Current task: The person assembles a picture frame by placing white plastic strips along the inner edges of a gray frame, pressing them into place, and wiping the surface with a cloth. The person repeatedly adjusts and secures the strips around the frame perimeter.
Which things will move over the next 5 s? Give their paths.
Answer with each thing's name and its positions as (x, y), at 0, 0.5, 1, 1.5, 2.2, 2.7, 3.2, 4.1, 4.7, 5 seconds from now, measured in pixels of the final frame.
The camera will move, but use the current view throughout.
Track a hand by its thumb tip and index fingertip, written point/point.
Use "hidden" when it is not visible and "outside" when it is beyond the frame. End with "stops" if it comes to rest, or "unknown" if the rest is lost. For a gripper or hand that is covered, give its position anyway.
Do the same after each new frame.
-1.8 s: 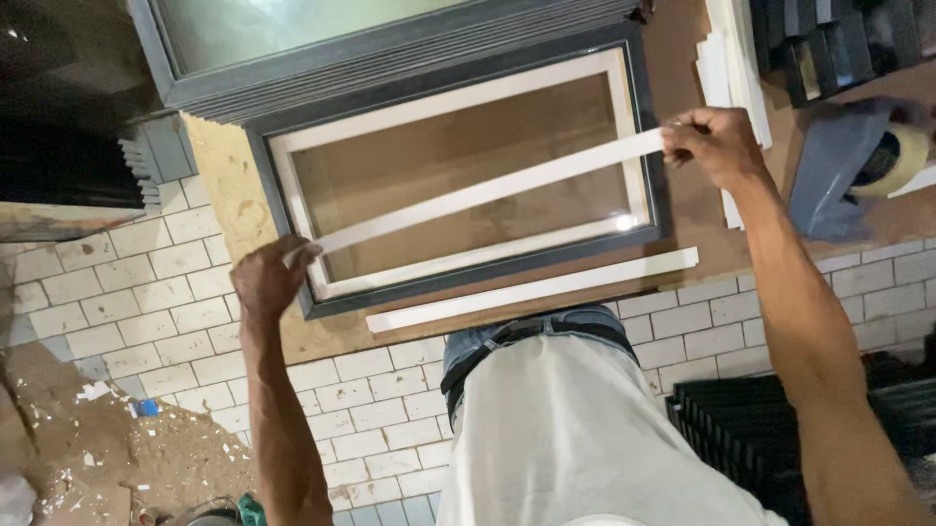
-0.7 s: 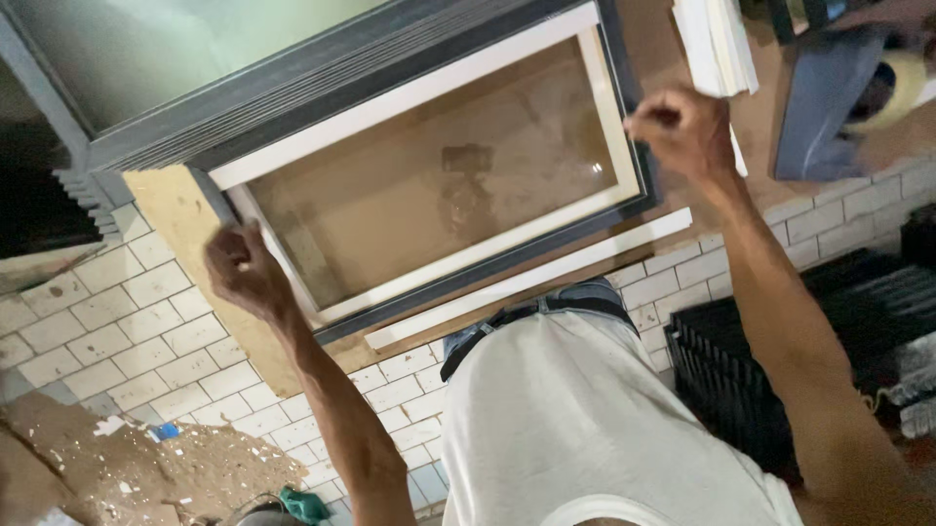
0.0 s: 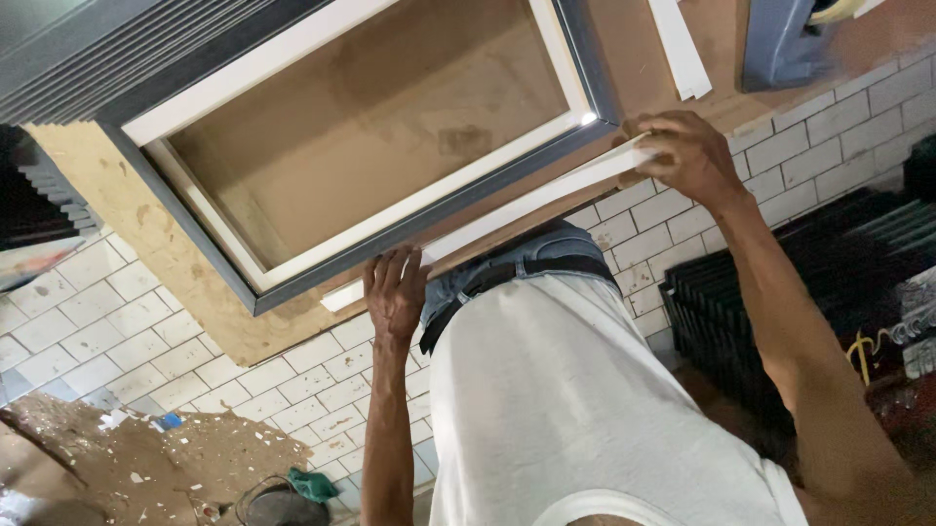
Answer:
long white plastic strip: (493, 221) (438, 181) (430, 196) (418, 200) stops
short white plastic strip: (665, 15) (665, 15) (665, 15) (665, 15) (665, 15) (665, 15) outside (555, 57) (550, 29) (549, 38)
left hand: (425, 266)/(416, 253) (289, 259)/(277, 259) (282, 283)/(268, 282) (281, 286)/(259, 285) (306, 239)/(279, 234) (392, 202)/(383, 189) (449, 192)/(447, 179) (555, 98)/(550, 95) (548, 68)/(524, 35) (559, 92)/(564, 95)
right hand: (640, 165)/(642, 147) (591, 101)/(595, 87) (598, 113)/(605, 94) (590, 115)/(598, 105) (866, 44)/(853, 41) (686, 70)/(710, 43) (676, 78)/(687, 74) (569, 157)/(576, 127) (573, 126)/(580, 105) (578, 146)/(576, 147)

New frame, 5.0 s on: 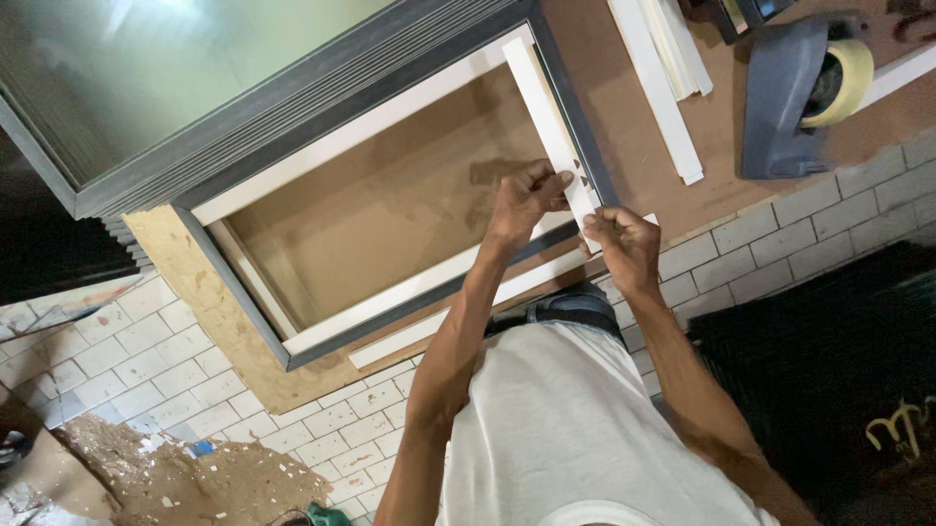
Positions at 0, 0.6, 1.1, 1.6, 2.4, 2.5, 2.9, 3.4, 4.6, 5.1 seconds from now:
short white plastic strip: (553, 139) (545, 148) (530, 156) (554, 137) (562, 118) (560, 110) stops
short white plastic strip: (655, 91) (655, 91) (655, 91) (655, 91) (657, 85) (657, 83) (651, 92) (632, 115) (566, 157) (291, 245)
short white plastic strip: hidden hidden hidden hidden hidden hidden (659, 86) (626, 106) (638, 94) (638, 94)
left hand: (566, 176)/(572, 177) (519, 119)/(520, 114) (517, 135)/(524, 132) (514, 91)/(492, 49) (572, 136)/(556, 79) (568, 145)/(554, 99) (596, 192)/(590, 170) (645, 176)/(650, 160) (554, 221)/(547, 215) (352, 328)/(332, 324)
right hand: (585, 222)/(584, 221) (588, 242)/(594, 235) (587, 232)/(592, 209) (593, 220)/(592, 210) (672, 166)/(695, 151) (672, 171)/(696, 156) (671, 170)/(683, 167) (642, 225)/(644, 210) (570, 203)/(574, 179) (304, 226)/(306, 216)

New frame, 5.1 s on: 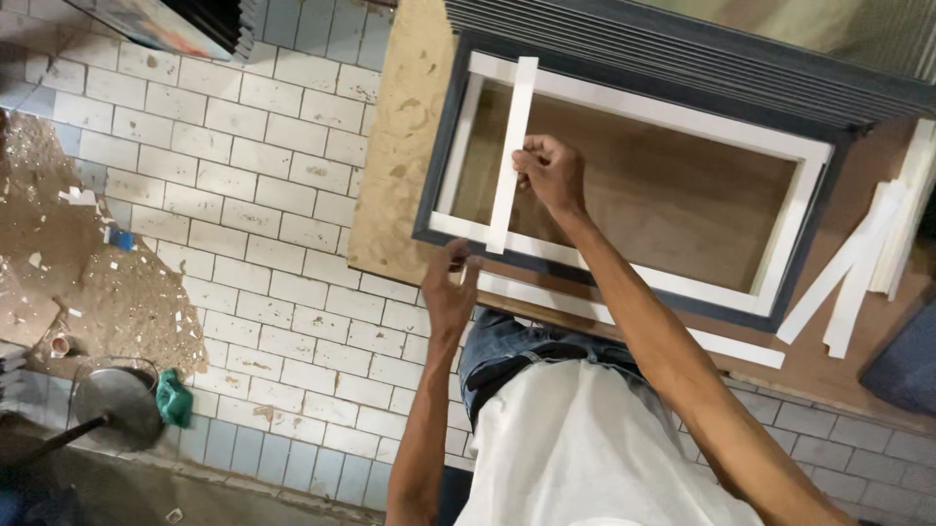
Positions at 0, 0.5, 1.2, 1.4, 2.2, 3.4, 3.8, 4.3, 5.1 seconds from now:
short white plastic strip: (512, 155) (467, 145) (455, 145) stops
piece of clear tape: hidden hidden hidden hidden (892, 404) (808, 335) (783, 311) (758, 276) (720, 304)
left hand: (476, 257)/(464, 240) (415, 240)/(408, 232) (549, 210)/(553, 199) (651, 241)/(658, 232) (722, 313)/(735, 308) (794, 346)/(809, 333) (773, 307)/(774, 305) (733, 275)/(765, 268) (701, 308)/(725, 297)
right hand: (514, 150)/(517, 144) (472, 147)/(491, 107) (789, 343)/(802, 333) (925, 445)/(922, 437) (884, 415)/(889, 407) (842, 368)/(799, 332) (848, 356)/(809, 318) (764, 339)/(763, 329) (704, 345)/(697, 328)

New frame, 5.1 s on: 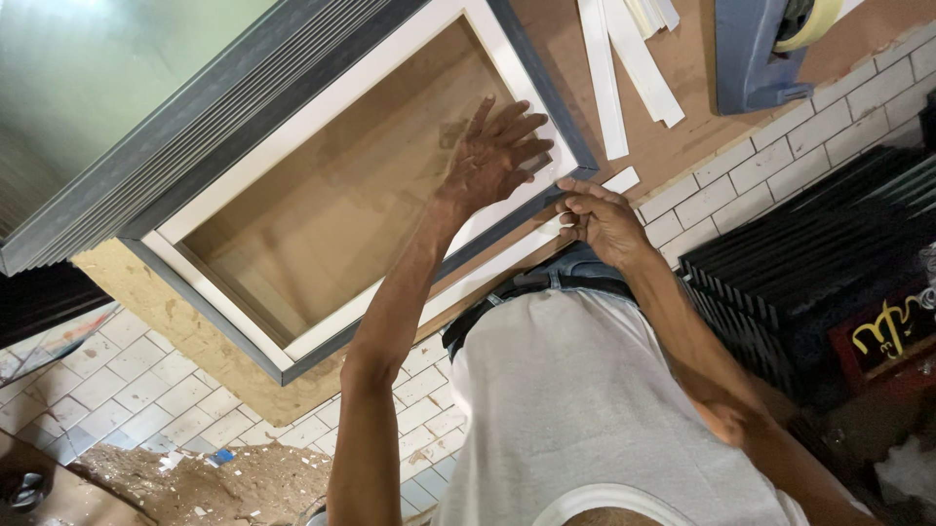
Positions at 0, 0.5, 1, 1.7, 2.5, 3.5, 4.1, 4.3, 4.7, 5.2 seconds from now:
piece of clear tape: hidden hidden hidden hidden (774, 80) (720, 130) (531, 118) (443, 68) (442, 47) (442, 49)
left hand: (540, 177)/(550, 146) (535, 176)/(557, 169) (546, 173)/(547, 177) (561, 171)/(553, 157) (584, 169)/(561, 112) (589, 209)/(585, 188) (518, 138)/(525, 124) (440, 98)/(434, 83) (441, 85)/(434, 37) (438, 81)/(425, 29)
right hand: (573, 202)/(561, 187) (576, 196)/(562, 187) (621, 234)/(606, 220) (638, 218)/(629, 210) (777, 73)/(774, 69) (747, 129)/(732, 116) (573, 88)/(532, 84) (510, 88)/(512, 45) (475, 102)/(469, 41) (458, 60)/outside

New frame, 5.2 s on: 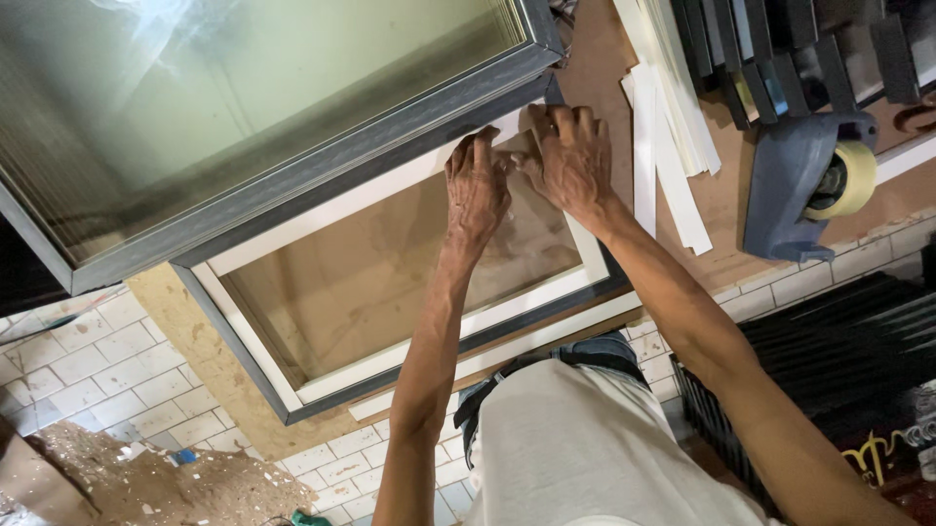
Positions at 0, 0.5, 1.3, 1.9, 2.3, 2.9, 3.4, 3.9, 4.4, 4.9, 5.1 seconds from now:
piece of clear tape: (505, 146) (524, 130) (520, 103) hidden hidden hidden hidden hidden hidden hidden hidden
left hand: (494, 171)/(493, 128) (517, 135)/(520, 132) (513, 114)/(515, 99) (496, 127)/(505, 87) (511, 162)/(514, 140) (541, 178)/(528, 127) (555, 175)/(542, 133) (554, 173)/(540, 125) (558, 175)/(539, 126) (561, 292)/(563, 273) (538, 306)/(542, 293)
right hand: (516, 157)/(539, 106) (517, 174)/(533, 134) (511, 183)/(530, 131) (510, 179)/(528, 115) (516, 157)/(501, 110) (530, 110)/(529, 97) (554, 128)/(525, 96) (551, 118)/(533, 71) (824, 254)/(818, 237) (798, 214)/(789, 201) (797, 222)/(794, 218)

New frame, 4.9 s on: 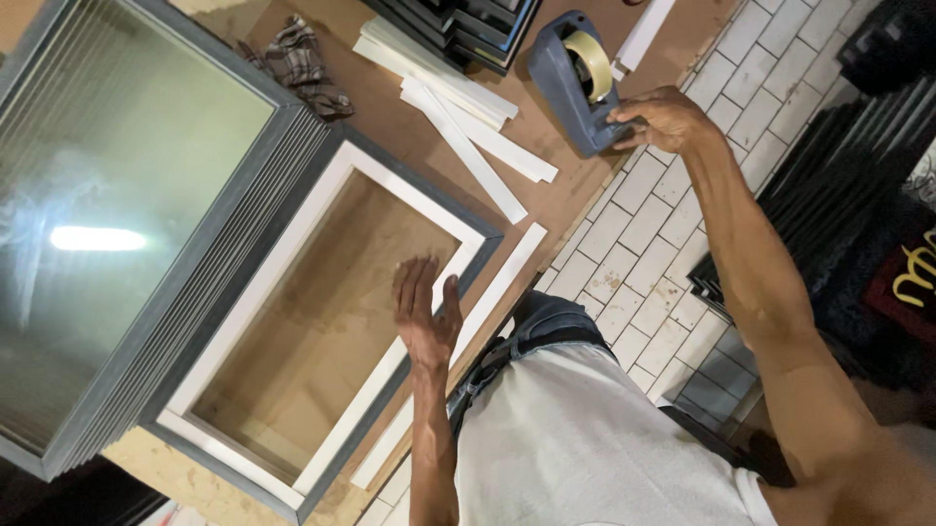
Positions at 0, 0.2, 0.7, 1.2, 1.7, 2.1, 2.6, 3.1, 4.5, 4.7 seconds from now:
piece of clear tape: (613, 113) (620, 109) (635, 129) (641, 148) (452, 231) (363, 363) hidden hidden hidden hidden
left hand: (448, 278)/(435, 262) (438, 301)/(430, 288) (439, 294)/(429, 280) (500, 309)/(489, 293) (468, 266)/(455, 251) (370, 366)/(372, 358) (333, 436)/(308, 462) (329, 446)/(290, 477) (320, 462)/(319, 463) (291, 442)/(266, 448)
right hand: (608, 110)/(604, 106) (615, 117)/(615, 115) (623, 125)/(633, 123) (631, 143)/(636, 135) (498, 208)/(459, 234) (363, 360)/(340, 352) (326, 413)/(308, 428) (336, 421)/(311, 441) (325, 429)/(326, 426) (309, 425)/(312, 422)

